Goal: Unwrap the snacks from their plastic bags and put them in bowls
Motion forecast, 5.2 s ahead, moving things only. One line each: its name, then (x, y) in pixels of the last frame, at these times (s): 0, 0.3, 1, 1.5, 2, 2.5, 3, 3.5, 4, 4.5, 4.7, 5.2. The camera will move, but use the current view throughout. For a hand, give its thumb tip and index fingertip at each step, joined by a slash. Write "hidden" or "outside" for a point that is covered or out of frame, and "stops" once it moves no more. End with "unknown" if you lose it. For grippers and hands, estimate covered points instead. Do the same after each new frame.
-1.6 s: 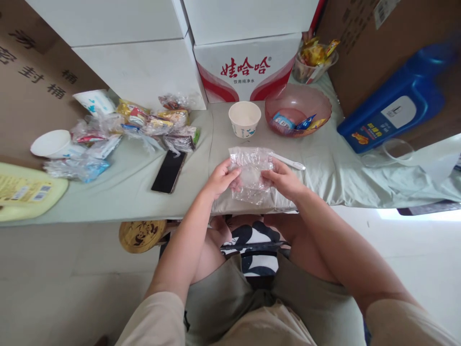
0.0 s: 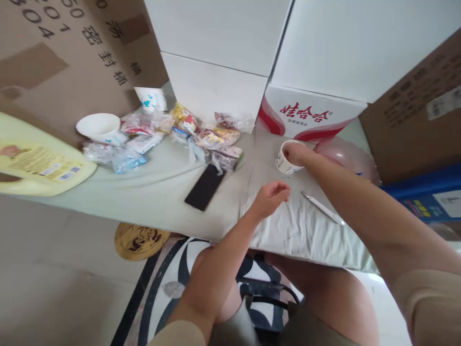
clear plastic bag: (225, 161) (225, 161) (225, 160) (302, 203) (304, 206) (307, 214) (293, 197) (284, 186) (286, 188) (300, 206) (296, 211) (282, 202)
dark brown snack packets: (226, 160) (226, 160) (230, 157) (302, 201) (300, 205) (299, 206) (293, 198) (285, 187) (286, 188) (301, 206) (297, 213) (290, 214)
white utility knife: (323, 209) (323, 209) (323, 209) (323, 209) (323, 209) (323, 209) (323, 209) (324, 203) (296, 204) (320, 203) (325, 205) (336, 213)
left hand: (290, 191)/(287, 191) (285, 197)/(285, 200) (281, 209)/(281, 209) (307, 215)/(299, 200) (309, 210)/(296, 198) (305, 216)/(297, 198) (297, 196)/(291, 191) (292, 203)/(280, 180) (296, 200)/(278, 177) (307, 223)/(295, 191) (299, 212)/(288, 196) (282, 193)/(273, 180)
right hand: (279, 147)/(286, 148) (280, 139)/(286, 144) (236, 166)/(234, 160) (298, 213)/(304, 200) (310, 215)/(303, 215) (313, 214)/(326, 193) (300, 215)/(290, 201) (328, 210)/(324, 207) (299, 213)/(294, 220) (324, 208)/(320, 204) (330, 210)/(326, 199) (308, 223)/(298, 205)

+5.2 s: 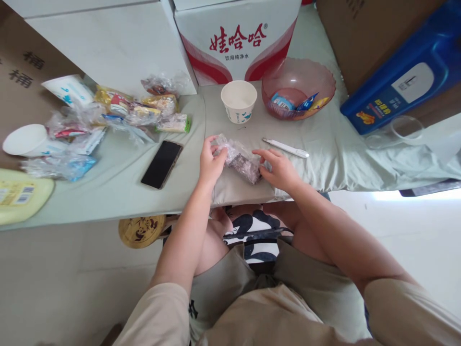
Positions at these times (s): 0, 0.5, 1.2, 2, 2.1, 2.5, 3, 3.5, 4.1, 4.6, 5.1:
clear plastic bag: (236, 157) (235, 157) (227, 162) (234, 180) (232, 184) (239, 175) (241, 171) (247, 153) (247, 151) (241, 161) (246, 164)
dark brown snack packets: (245, 166) (242, 158) (240, 163) (239, 166) (241, 169) (243, 165) (264, 145) (324, 63) (304, 84) (308, 89) (308, 89)
left hand: (230, 148)/(220, 138) (209, 150)/(202, 136) (208, 172)/(208, 174) (229, 165)/(226, 168) (230, 161)/(227, 165) (233, 159)/(227, 161) (230, 164)/(225, 155) (237, 156)/(229, 152) (237, 155)/(229, 152) (237, 161)/(232, 156) (228, 151)/(227, 157)
right hand: (263, 168)/(250, 155) (289, 147)/(277, 145) (267, 178)/(258, 177) (250, 176)/(237, 166) (249, 176)/(236, 161) (253, 169)/(241, 159) (259, 155)/(256, 144) (320, 46)/(340, 51) (311, 80)/(318, 80) (259, 157)/(250, 143) (279, 160)/(278, 160)

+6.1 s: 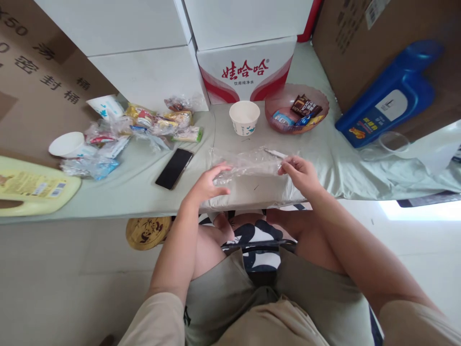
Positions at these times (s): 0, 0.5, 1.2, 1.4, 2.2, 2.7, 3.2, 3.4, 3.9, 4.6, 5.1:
clear plastic bag: (246, 165) (244, 166) (245, 166) (246, 167) (245, 186) (246, 214) (241, 193) (247, 180) (252, 173) (251, 182) (252, 169)
left hand: (233, 186)/(231, 174) (217, 158)/(213, 163) (215, 160)/(216, 167) (214, 160)/(215, 168) (224, 169)/(225, 161) (228, 173)/(224, 162) (217, 158)/(216, 149) (228, 157)/(239, 163) (238, 170)/(240, 168) (239, 174)/(233, 170) (245, 176)/(241, 171)
right hand: (281, 163)/(280, 168) (277, 160)/(275, 161) (278, 161)/(277, 162) (281, 157)/(278, 164) (269, 196)/(260, 173) (258, 205)/(255, 203) (249, 197)/(254, 196) (254, 173)/(258, 175) (267, 168)/(265, 169) (270, 168)/(265, 165) (265, 165)/(268, 154)

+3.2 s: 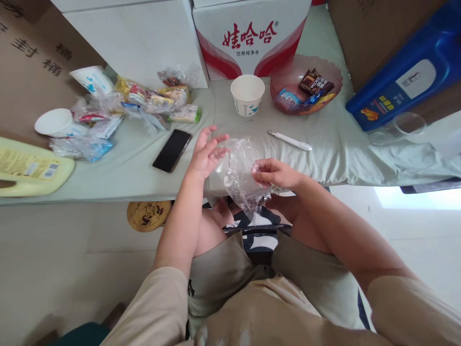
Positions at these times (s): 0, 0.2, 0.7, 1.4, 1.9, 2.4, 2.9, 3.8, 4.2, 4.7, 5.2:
clear plastic bag: (241, 176) (247, 163) (254, 155) (252, 165) (254, 151) (255, 149) (253, 153) (252, 154) (257, 149) (252, 156) (251, 147)
left hand: (217, 138)/(215, 129) (228, 138)/(239, 144) (239, 152)/(241, 150) (240, 157)/(233, 152) (245, 159)/(242, 154) (244, 154)/(237, 152) (249, 152)/(246, 151) (237, 155)/(233, 141) (258, 158)/(253, 144) (255, 160)/(252, 155) (256, 157)/(246, 145)
right hand: (249, 179)/(255, 179) (256, 155)/(259, 157) (270, 150)/(268, 150) (273, 150)/(267, 147) (268, 146)/(271, 135) (263, 154)/(264, 148) (262, 152)/(261, 150) (265, 158)/(269, 144) (261, 153)/(265, 153) (253, 165)/(252, 149) (257, 152)/(256, 149)

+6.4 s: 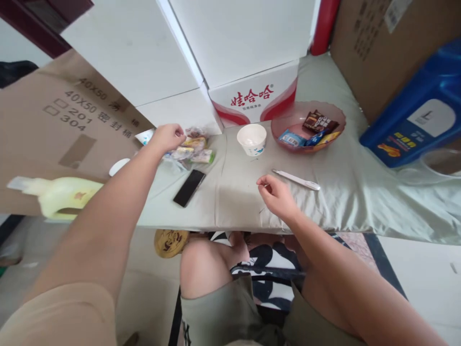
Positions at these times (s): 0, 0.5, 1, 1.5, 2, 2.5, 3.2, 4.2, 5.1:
white utility knife: (297, 180) (297, 180) (297, 180) (297, 180) (297, 180) (297, 180) (300, 183) (272, 180) (303, 178)
clear plastic bag: (181, 152) (183, 153) (170, 147) (255, 191) (252, 192) (256, 193) (253, 186) (232, 169) (244, 185)
yellow and orange snack packets: (183, 151) (183, 153) (169, 146) (257, 197) (249, 192) (251, 188) (248, 184) (228, 169) (256, 190)
left hand: (186, 139)/(184, 136) (187, 155)/(185, 153) (175, 155)/(173, 145) (251, 184)/(254, 181) (257, 199)/(252, 178) (251, 192)/(252, 182) (255, 195)/(247, 179) (236, 180)/(223, 167) (239, 181)/(234, 170)
right hand: (260, 187)/(258, 187) (254, 189)/(252, 190) (259, 190)/(257, 190) (257, 194)/(261, 174) (257, 188)/(264, 188) (258, 191)/(263, 176) (273, 181)/(273, 178) (275, 186)/(269, 185) (262, 190)/(260, 172)

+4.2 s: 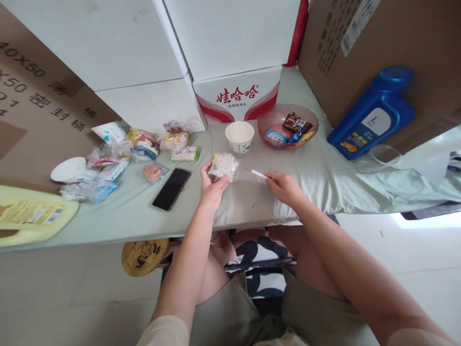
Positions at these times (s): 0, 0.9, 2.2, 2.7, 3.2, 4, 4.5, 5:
white utility knife: (262, 176) (288, 173) stops
clear plastic bag: (224, 166) (235, 182) (229, 190) (240, 203) (237, 207) (242, 205) (243, 198) (247, 188)
yellow and orange snack packets: (220, 166) (248, 186) (246, 185) (244, 185) (243, 182) (250, 181) (290, 134) (278, 113)
left hand: (230, 176)/(213, 164) (232, 178)/(225, 168) (204, 190)/(206, 194) (231, 184)/(232, 183) (233, 180)/(231, 179) (239, 177)/(239, 178) (230, 173)/(230, 176) (234, 171)/(234, 175)
right hand: (267, 180)/(260, 181) (254, 186)/(250, 169) (278, 198)/(268, 200) (250, 194)/(243, 176) (253, 190)/(244, 180) (253, 190)/(246, 175) (284, 140)/(291, 129) (277, 114)/(284, 112)

